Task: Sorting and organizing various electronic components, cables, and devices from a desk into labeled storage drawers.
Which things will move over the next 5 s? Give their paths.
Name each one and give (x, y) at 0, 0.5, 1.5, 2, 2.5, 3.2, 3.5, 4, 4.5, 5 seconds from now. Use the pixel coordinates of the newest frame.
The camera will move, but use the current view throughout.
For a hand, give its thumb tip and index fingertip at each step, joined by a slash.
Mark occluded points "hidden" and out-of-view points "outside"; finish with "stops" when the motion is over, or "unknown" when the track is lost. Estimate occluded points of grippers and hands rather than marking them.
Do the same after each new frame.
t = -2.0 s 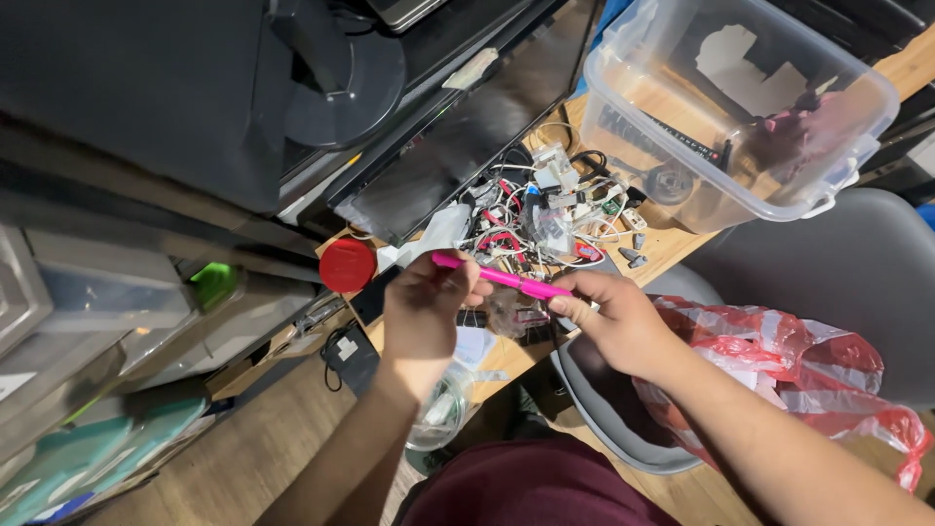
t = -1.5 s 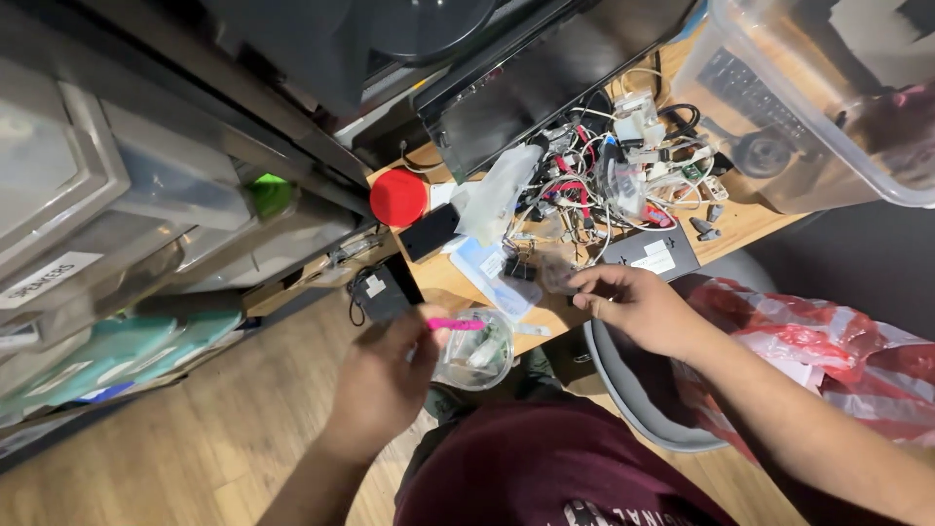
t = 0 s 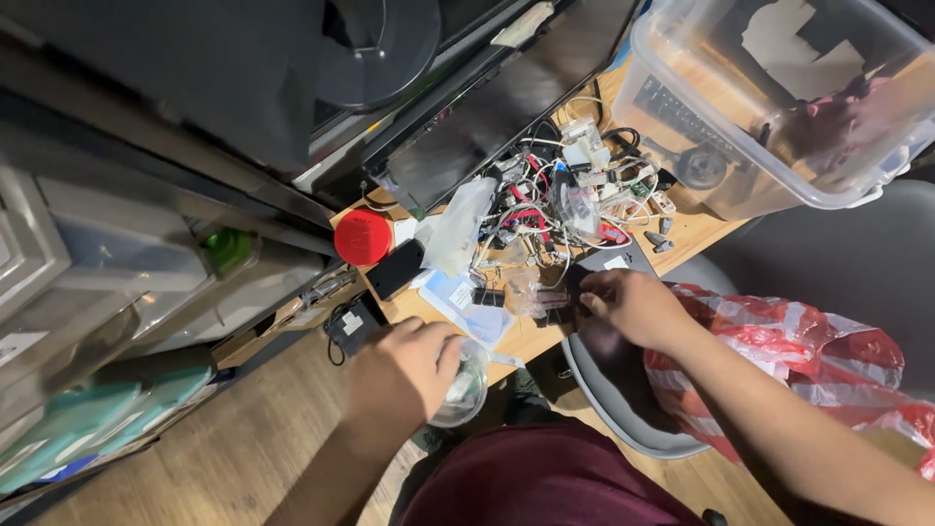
black network switch: (611, 267) (618, 260) (614, 263) (555, 268) (554, 285) (535, 295) (536, 295) (538, 277) (525, 277) (474, 299)
left hand: (458, 344)/(451, 341) (497, 315)/(491, 309) (500, 324)/(495, 313) (544, 270)/(514, 251) (506, 248)/(510, 243) (492, 271)/(505, 268) (487, 276)/(504, 267) (469, 269)/(485, 248) (477, 330)/(470, 266) (424, 396)/(378, 289)
right hand: (584, 300)/(579, 290) (572, 283)/(568, 261) (613, 303)/(602, 226) (623, 266)/(549, 277) (551, 343)/(550, 245) (618, 289)/(566, 240) (621, 300)/(566, 242) (618, 294)/(577, 233) (608, 299)/(564, 234) (563, 336)/(528, 223)

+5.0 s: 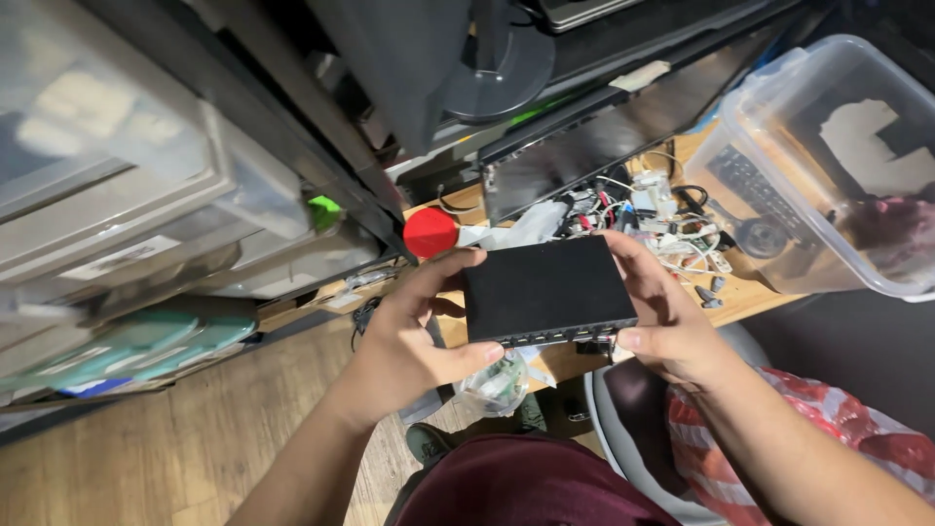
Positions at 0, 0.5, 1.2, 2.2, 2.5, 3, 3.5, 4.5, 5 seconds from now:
black network switch: (548, 291) (524, 305) (570, 329) (786, 295) (930, 177) (779, 151) (756, 156) (783, 159) (783, 159)
left hand: (500, 356)/(478, 256) (472, 376)/(454, 263) (538, 393)/(514, 273) (691, 301)/(659, 233) (621, 284)/(616, 246) (572, 268)/(565, 250) (565, 272)/(554, 262) (579, 299)/(570, 273) (543, 308)/(536, 305)
right hand: (623, 342)/(604, 238) (575, 344)/(574, 243) (633, 279)/(612, 281) (828, 337)/(785, 257) (933, 223)/(927, 165) (774, 179)/(797, 147) (761, 182)/(778, 147) (627, 275)/(630, 251) (625, 262)/(634, 228)

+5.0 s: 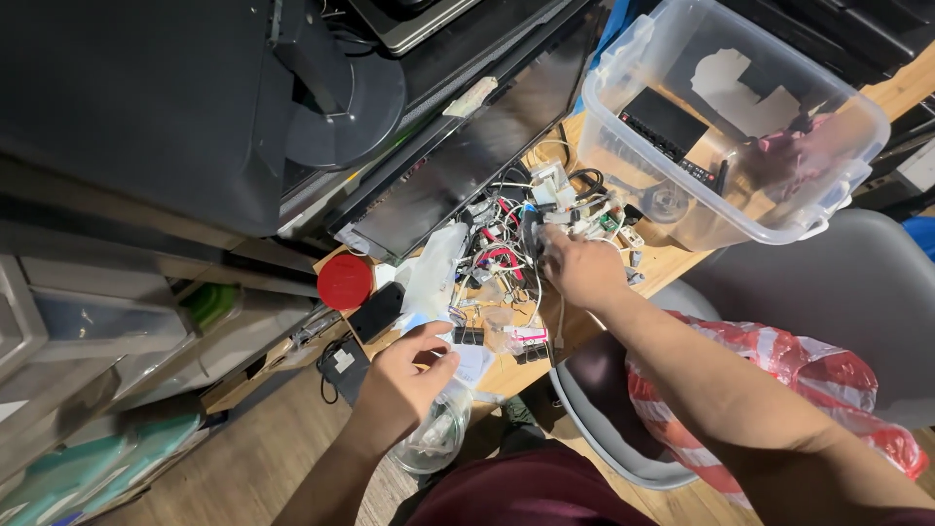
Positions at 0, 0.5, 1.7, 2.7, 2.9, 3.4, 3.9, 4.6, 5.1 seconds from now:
clear memory card case: (549, 245) (570, 246) (490, 332) (421, 413) (418, 414) hidden hidden (421, 416) (369, 454)
clear memory card case: hidden hidden (523, 320) (491, 361) (458, 386) (446, 373) (479, 368) (473, 364) (419, 377)
left hand: (453, 357)/(452, 349) (456, 357)/(459, 330) (482, 354)/(479, 297) (410, 428)/(408, 417) (407, 429)/(405, 415) (403, 419)/(404, 413) (416, 407)/(417, 398) (411, 431)/(417, 428) (332, 457)/(337, 442)
right hand: (546, 264)/(546, 226) (571, 247)/(564, 232) (542, 339)/(523, 299) (500, 385)/(490, 373) (471, 417)/(457, 402) (457, 380)/(456, 375) (504, 381)/(493, 382) (495, 376)/(487, 377) (436, 392)/(423, 363)

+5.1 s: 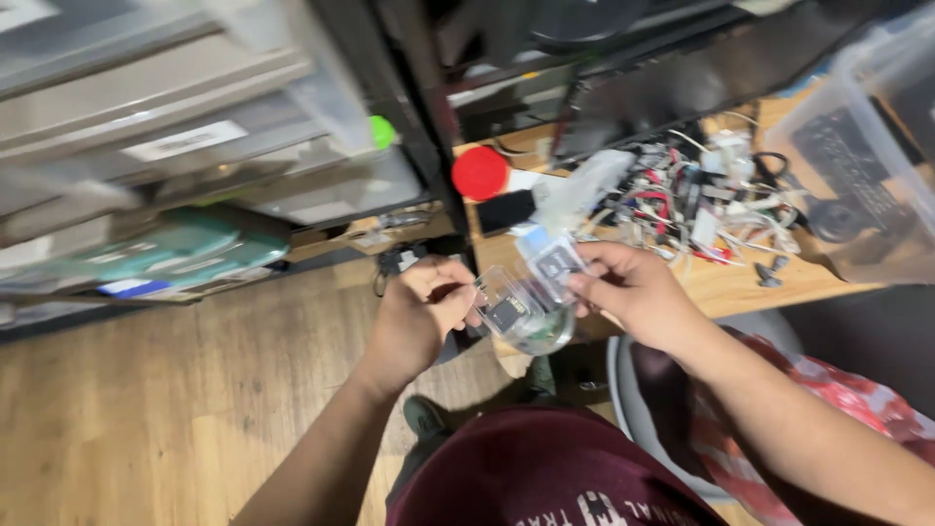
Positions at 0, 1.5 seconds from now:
clear memory card case: (504, 305) (156, 374)
clear memory card case: (557, 267) (157, 358)
left hand: (474, 293)/(477, 284) outside
right hand: (571, 285)/(562, 258) (150, 379)/(158, 359)

